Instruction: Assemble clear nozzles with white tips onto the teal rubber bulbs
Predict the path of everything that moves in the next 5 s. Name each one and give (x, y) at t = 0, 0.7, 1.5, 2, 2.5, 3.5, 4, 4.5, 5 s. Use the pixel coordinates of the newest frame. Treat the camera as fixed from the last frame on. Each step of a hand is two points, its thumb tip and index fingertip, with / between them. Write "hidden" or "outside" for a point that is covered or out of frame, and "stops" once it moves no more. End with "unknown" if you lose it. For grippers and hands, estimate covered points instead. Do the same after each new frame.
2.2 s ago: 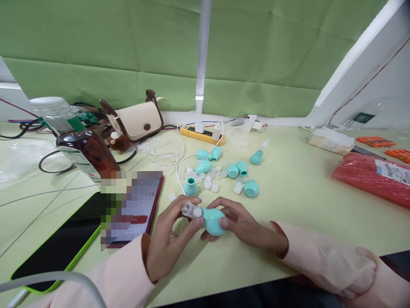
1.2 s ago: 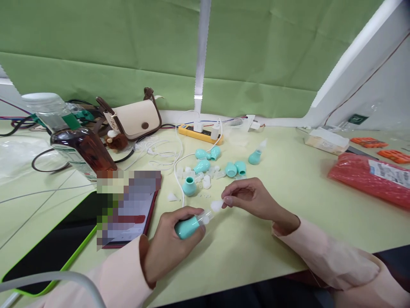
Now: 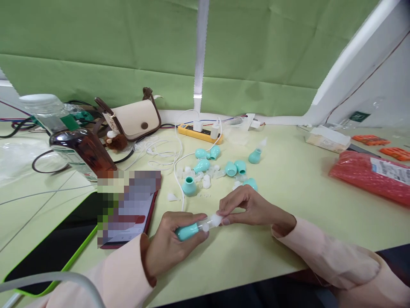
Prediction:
teal rubber bulb with clear nozzle: (189, 231) (197, 238) (256, 170) stops
white silicone tip: (215, 221) (226, 219) (264, 157) stops
left hand: (209, 231)/(211, 223) (213, 243)/(214, 211) (198, 222)/(209, 224) (201, 229)/(206, 235) (199, 229)/(206, 232) (193, 210)/(202, 188) (195, 209)/(201, 189) (194, 212)/(200, 195) (201, 228)/(209, 222)
right hand: (225, 227)/(217, 221) (236, 214)/(232, 209) (264, 149)/(267, 150) (208, 194)/(203, 184) (211, 190)/(210, 187) (209, 196)/(206, 197) (201, 201)/(199, 196) (214, 183)/(212, 183) (229, 174)/(221, 176)

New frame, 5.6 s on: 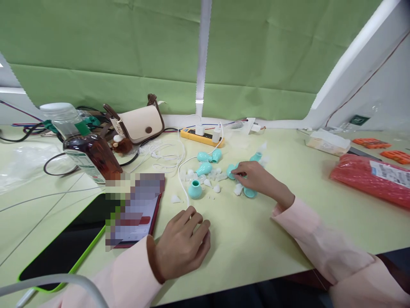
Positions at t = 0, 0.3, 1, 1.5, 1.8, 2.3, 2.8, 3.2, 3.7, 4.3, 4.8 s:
clear plastic nozzle: hidden hidden (219, 175) (211, 211) (204, 210) (204, 217) (204, 217) stops
left hand: (207, 230)/(211, 227) (207, 230)/(211, 227) (206, 229)/(210, 228) (211, 220)/(209, 199) (207, 219)/(206, 201) (207, 221)/(209, 214) (211, 221)/(211, 211) (211, 220)/(209, 212) (211, 220)/(209, 215) stops
right hand: (233, 175)/(229, 177) (224, 180)/(223, 180) (222, 178)/(221, 182) (217, 214)/(210, 208) (219, 213)/(208, 208) (214, 216)/(207, 213) (212, 220)/(205, 213) (214, 217)/(207, 213) (215, 217)/(207, 213) (212, 220)/(205, 220) (211, 225)/(203, 221)

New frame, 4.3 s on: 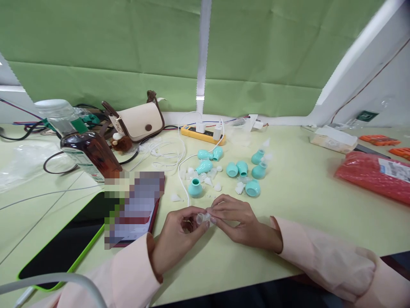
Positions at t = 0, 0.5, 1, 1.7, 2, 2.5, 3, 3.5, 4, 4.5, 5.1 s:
clear plastic nozzle: (204, 219) (203, 220) (207, 214) (212, 224) (213, 226) (208, 220) (206, 216) (201, 212) (197, 214) (203, 215) (204, 218)
teal rubber bulb: (195, 188) (195, 188) (195, 188) (195, 188) (195, 188) (195, 188) (195, 188) (194, 188) (220, 195) (227, 211) (227, 219)
left hand: (211, 221)/(210, 217) (210, 222)/(209, 217) (209, 222)/(211, 210) (211, 229)/(217, 218) (211, 232)/(220, 222) (212, 224)/(211, 215) (205, 215)/(212, 210) (206, 216)/(205, 202) (205, 217)/(198, 208) (208, 219)/(207, 210) (211, 224)/(210, 213)
right hand: (213, 220)/(206, 220) (212, 225)/(203, 221) (214, 219)/(206, 205) (213, 226)/(208, 226) (213, 227)/(209, 227) (214, 230)/(209, 216) (216, 190)/(213, 171) (198, 190)/(196, 180) (220, 201)/(226, 192) (222, 223)/(219, 207) (216, 236)/(217, 215)

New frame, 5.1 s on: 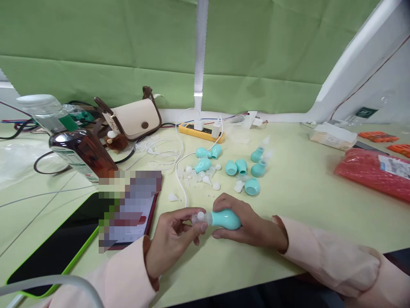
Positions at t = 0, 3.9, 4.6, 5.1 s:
clear plastic nozzle: (202, 219) (216, 209) stops
teal rubber bulb: (226, 220) (213, 222) (217, 218) (216, 215)
white silicone tip: (239, 187) (221, 192) (220, 208) (219, 206)
left hand: (209, 225)/(208, 214) (234, 276)/(230, 245) (221, 219)/(222, 203) (220, 218)/(222, 205)
right hand: (214, 237)/(216, 216) (227, 190)/(228, 193) (223, 208)/(217, 207) (221, 207)/(217, 207)

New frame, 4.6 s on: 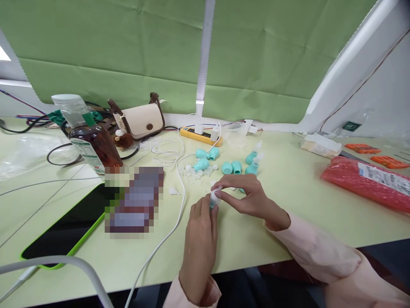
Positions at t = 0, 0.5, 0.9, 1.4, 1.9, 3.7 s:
clear plastic nozzle: (214, 201) (214, 200) (216, 201) (213, 200) (216, 202) (228, 209)
teal rubber bulb: (212, 207) (212, 205) (215, 206) (212, 206) (217, 211) (224, 246)
white silicone tip: (215, 195) (215, 194) (218, 195) (214, 193) (218, 194) (230, 196)
left hand: (216, 208)/(217, 195) (215, 207)/(217, 197) (217, 208)/(219, 197) (216, 206)/(218, 195) (220, 212)/(221, 207) (228, 205)/(234, 223)
right hand: (218, 195)/(213, 194) (216, 195)/(212, 195) (221, 195)/(216, 198) (213, 195)/(212, 196) (218, 194)/(214, 191) (232, 192)/(215, 194)

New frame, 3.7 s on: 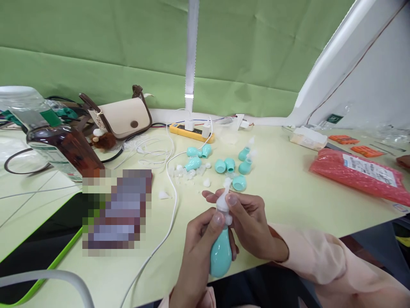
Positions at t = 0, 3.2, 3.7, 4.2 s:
teal rubber bulb: (220, 254) (256, 167) stops
white silicone tip: (224, 199) (265, 154) stops
clear plastic nozzle: hidden (191, 174) (195, 176) (212, 203)
right hand: (227, 197)/(208, 200) (194, 178)/(188, 170) (193, 181)/(191, 173) (212, 212)/(206, 202)

